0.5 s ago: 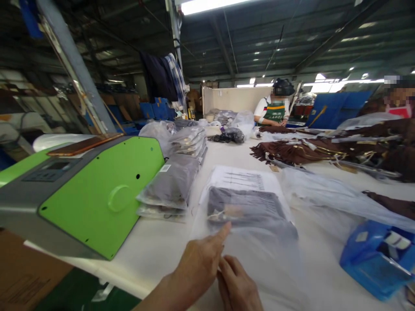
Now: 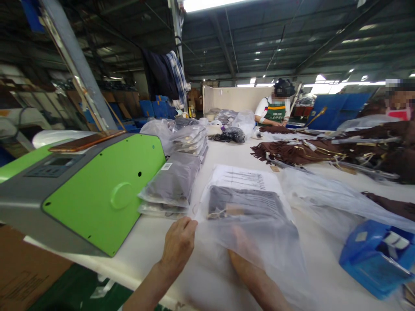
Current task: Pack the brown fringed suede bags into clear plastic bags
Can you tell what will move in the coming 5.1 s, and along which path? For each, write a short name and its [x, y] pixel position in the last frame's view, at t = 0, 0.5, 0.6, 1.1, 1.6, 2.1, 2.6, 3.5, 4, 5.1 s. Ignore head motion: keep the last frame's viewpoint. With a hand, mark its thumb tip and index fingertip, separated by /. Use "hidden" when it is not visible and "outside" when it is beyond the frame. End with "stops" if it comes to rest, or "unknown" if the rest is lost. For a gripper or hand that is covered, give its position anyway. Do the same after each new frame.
folded brown suede bag: [245, 210] [247, 212] [247, 212] [249, 210] [249, 210] [249, 210] [249, 210] [249, 210] [249, 210] [250, 243]
clear plastic bag: [246, 238] [246, 237] [246, 238] [247, 236] [246, 235] [249, 237] [247, 233] [249, 236] [247, 232] [249, 255]
left hand: [186, 228]/[196, 229] [179, 245]/[190, 234] [180, 247]/[191, 233] [212, 249]/[231, 238] [216, 253]/[228, 242] [199, 243]/[216, 237] [190, 245]/[209, 238] [179, 246]/[196, 235] [186, 230]/[203, 227] [194, 248]/[189, 259]

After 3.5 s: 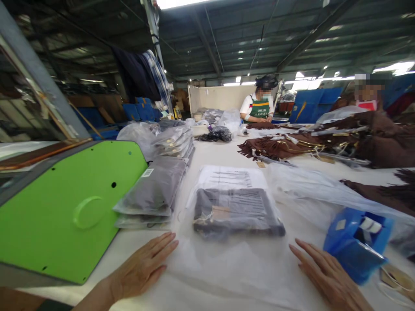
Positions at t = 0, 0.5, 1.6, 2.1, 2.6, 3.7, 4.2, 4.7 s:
folded brown suede bag: [236, 213] [236, 213] [234, 247] [232, 250] [234, 248] [231, 243] [233, 240] [231, 235]
clear plastic bag: [235, 238] [233, 234] [235, 258] [232, 255] [230, 253] [228, 248] [231, 243] [228, 238]
left hand: [159, 260]/[177, 246] [168, 241]/[186, 235] [175, 261]/[171, 273] [169, 245]/[180, 242] [206, 267]/[213, 248] [232, 249]/[247, 238] [235, 248]/[248, 238] [235, 248]/[248, 238]
right hand: [304, 268]/[290, 247] [296, 259]/[278, 244] unknown

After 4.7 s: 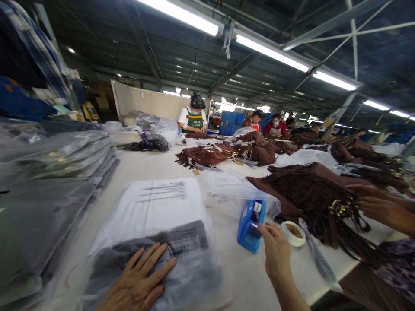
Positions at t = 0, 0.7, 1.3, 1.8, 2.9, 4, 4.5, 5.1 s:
folded brown suede bag: [156, 270] [154, 277] [154, 281] [154, 281] [154, 278] hidden hidden [155, 281]
clear plastic bag: [156, 272] [154, 282] [152, 287] [152, 289] [153, 283] hidden hidden [154, 288]
strip of clear tape: hidden [254, 243] [208, 266] [189, 249] hidden [196, 256] stops
left hand: [162, 283]/[176, 262] [160, 282]/[175, 263] [160, 289]/[175, 264] [159, 290]/[175, 262] [132, 301]/[146, 252] unknown

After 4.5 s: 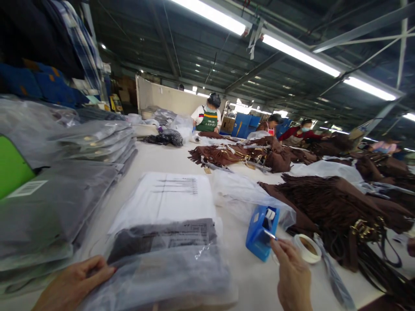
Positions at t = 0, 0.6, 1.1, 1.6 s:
strip of clear tape: hidden [264, 248] [216, 267] [129, 256]
right hand: [269, 238]/[270, 240] [259, 249]/[259, 254] [217, 277]/[217, 278] [135, 258]/[142, 264]

